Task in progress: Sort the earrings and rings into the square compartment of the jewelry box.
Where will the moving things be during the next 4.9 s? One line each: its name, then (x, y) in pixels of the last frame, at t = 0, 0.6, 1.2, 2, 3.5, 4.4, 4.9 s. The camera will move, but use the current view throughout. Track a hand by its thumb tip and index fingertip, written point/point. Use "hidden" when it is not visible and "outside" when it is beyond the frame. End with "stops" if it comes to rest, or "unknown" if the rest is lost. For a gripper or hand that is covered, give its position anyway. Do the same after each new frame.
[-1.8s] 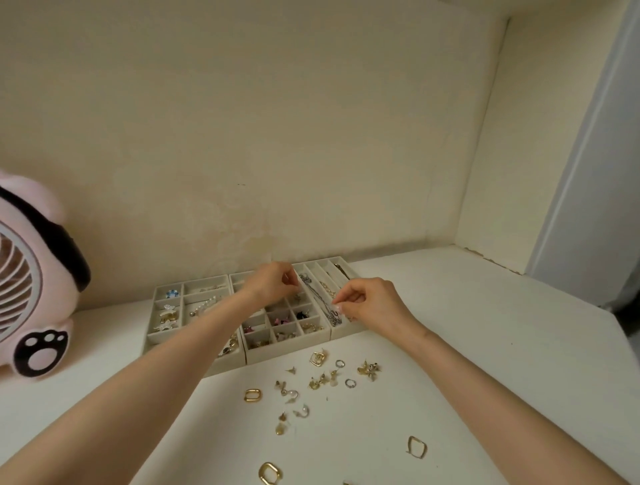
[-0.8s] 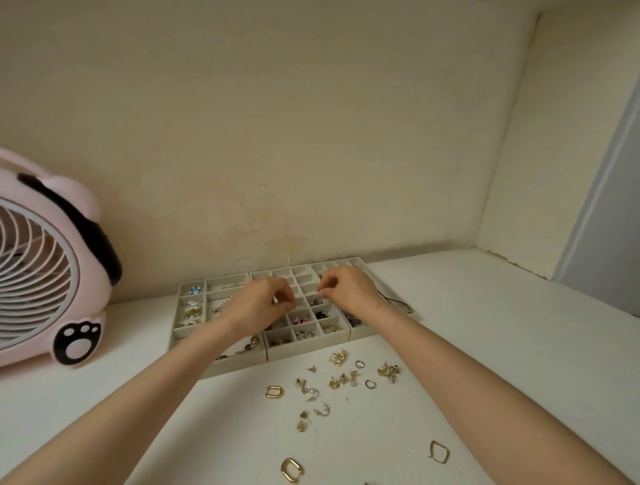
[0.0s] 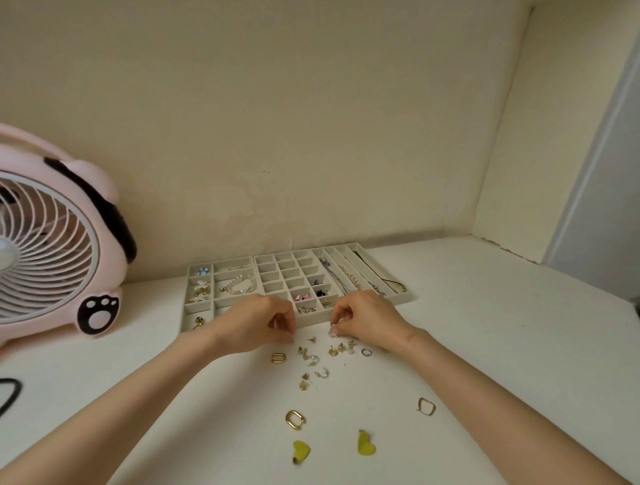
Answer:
gold rectangular hoop earring: (278, 357) (281, 355) (286, 326) hidden (278, 358) stops
thin square hoop earring: (427, 406) (427, 406) (427, 406) (427, 406) (429, 403) (292, 268) (292, 273)
thin gold hoop earring: (336, 332) (353, 317) (347, 313) (342, 303) hidden hidden hidden
left hand: (293, 337)/(293, 333) (286, 358)/(282, 348) (284, 320)/(294, 324) (305, 423)/(307, 404) (438, 413)/(435, 389) (291, 265)/(288, 263) (295, 267)/(298, 270)
right hand: (326, 331)/(329, 323) (344, 309)/(348, 308) (344, 308)/(337, 305) (341, 301)/(339, 297) (389, 313)/(386, 313) (360, 303)/(357, 305) (364, 305)/(360, 307)

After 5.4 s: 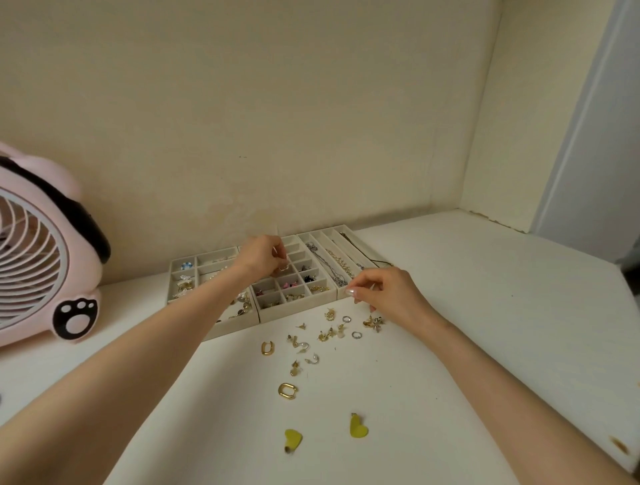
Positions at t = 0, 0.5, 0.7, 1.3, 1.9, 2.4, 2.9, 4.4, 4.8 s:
gold rectangular hoop earring: (267, 348) (267, 348) (267, 348) (269, 345) (266, 343) (259, 300) (259, 273) hidden hidden
gold oval hoop earring: (288, 390) (288, 390) (288, 390) (288, 390) (289, 391) (295, 349) (324, 304) hidden hidden
left hand: (283, 262)/(283, 260) (279, 264)/(280, 262) (274, 261)/(273, 260) (272, 350)/(272, 335) (274, 346)/(268, 332) (264, 299)/(258, 294) (259, 272)/(260, 270) (235, 269)/(238, 272) (258, 276)/(260, 278)
right hand: (350, 289)/(346, 291) (350, 290)/(346, 292) (349, 296)/(343, 297) (283, 384)/(269, 369) (283, 402)/(272, 382) (289, 361)/(297, 347) (320, 309)/(317, 303) (261, 275)/(259, 274) (289, 270)/(290, 271)

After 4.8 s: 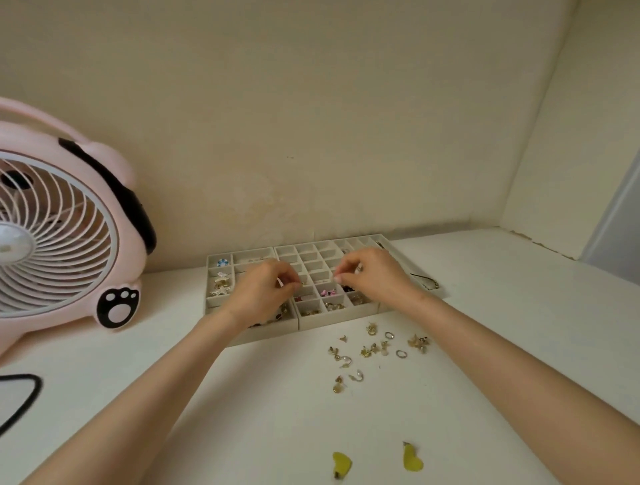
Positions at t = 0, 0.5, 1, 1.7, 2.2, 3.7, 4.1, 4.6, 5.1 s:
small crystal stud earring: (424, 341) (424, 341) (424, 342) (416, 322) (376, 288) hidden hidden hidden hidden
left hand: (300, 281)/(301, 283) (344, 328)/(343, 324) (367, 334)/(366, 332) (335, 312)/(342, 313) (335, 331)/(338, 332) (338, 320)/(339, 321) (311, 335)/(318, 333) (330, 341)/(330, 344) (332, 343)/(327, 345)
right hand: (332, 278)/(333, 278) (418, 331)/(412, 329) (421, 342)/(422, 338) (419, 324)/(413, 319) (376, 292)/(374, 289) (364, 336)/(362, 337) (379, 328)/(368, 331) (393, 328)/(383, 329) (404, 316)/(393, 317)

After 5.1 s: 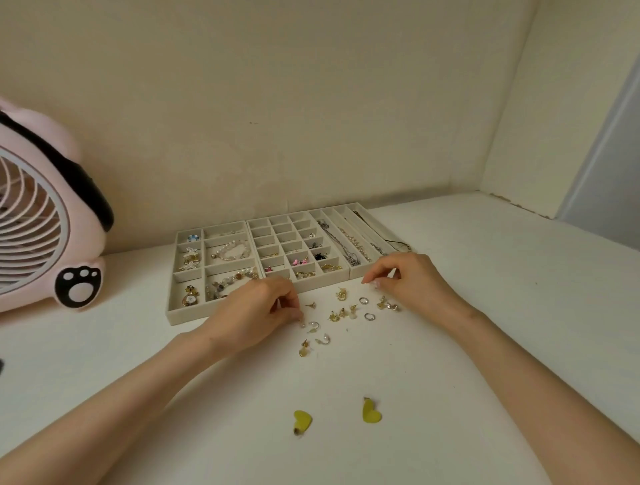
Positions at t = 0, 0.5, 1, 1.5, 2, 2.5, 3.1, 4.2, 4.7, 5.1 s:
small gold stud earring: (343, 312) (343, 312) (343, 312) (343, 312) (343, 312) (343, 302) (344, 275) (308, 228) hidden hidden
left hand: (301, 311)/(295, 312) (301, 305)/(294, 305) (301, 304)/(300, 305) (301, 306)/(301, 307) (299, 304)/(301, 305) (307, 299)/(312, 297) (342, 283)/(338, 269) (305, 226)/(307, 225) (333, 277)/(336, 274) (373, 313)/(370, 301)
right hand: (374, 281)/(362, 282) (381, 293)/(378, 293) (384, 297)/(390, 294) (396, 305)/(392, 300) (383, 286)/(377, 283) (340, 301)/(344, 303) (345, 277)/(344, 269) (363, 276)/(358, 277) (356, 301)/(358, 294) (359, 295)/(362, 297)

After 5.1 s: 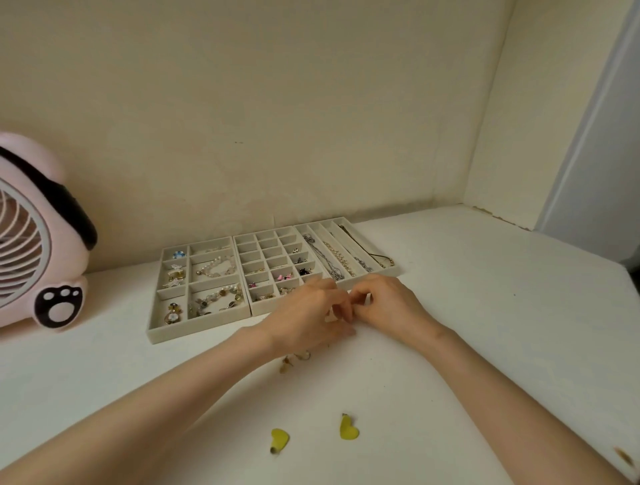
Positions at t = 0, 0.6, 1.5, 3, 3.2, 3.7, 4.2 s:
pale gold drop earring: (360, 308) (359, 302) (347, 288) (282, 244) hidden hidden hidden
pale gold drop earring: (335, 327) (335, 327) (335, 327) (334, 327) (336, 320) (333, 295) (274, 251)
left hand: (355, 328)/(351, 315) (350, 321)/(345, 308) (347, 298)/(346, 280) (282, 239)/(278, 238) (307, 268)/(307, 264) (333, 306)/(333, 291) (274, 246)/(274, 242)
right hand: (341, 310)/(344, 311) (354, 301)/(351, 299) (346, 290)/(347, 288) (334, 331)/(324, 324) (337, 321)/(328, 313) (336, 299)/(335, 285) (339, 293)/(332, 289)

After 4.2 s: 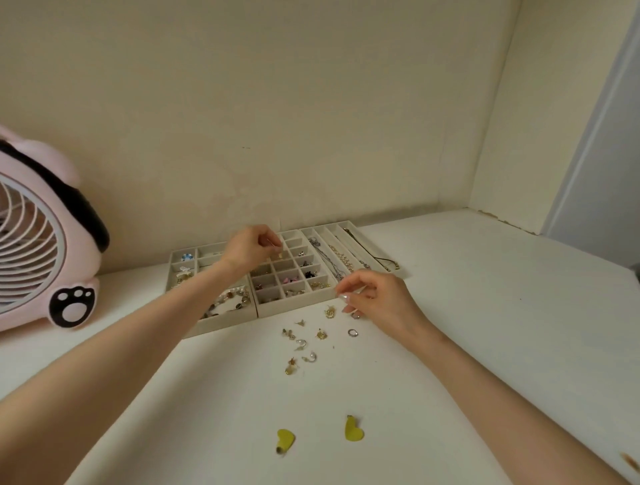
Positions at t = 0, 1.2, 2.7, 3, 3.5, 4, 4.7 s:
round gold drop earring: (330, 312) (330, 312) (319, 321) (311, 310) (264, 254) (253, 254) hidden
round gold drop earring: (322, 334) (322, 334) (322, 334) (322, 334) (318, 337) (314, 315) (303, 280)
left hand: (280, 250)/(280, 246) (289, 298)/(293, 294) (307, 312)/(309, 299) (314, 313)/(313, 302) (267, 252)/(263, 247) (252, 248)/(251, 246) (247, 261)/(249, 262)
right hand: (344, 296)/(337, 292) (339, 300)/(327, 302) (318, 323)/(317, 317) (313, 321)/(308, 311) (312, 344)/(313, 333) (315, 318)/(315, 314) (302, 283)/(300, 280)

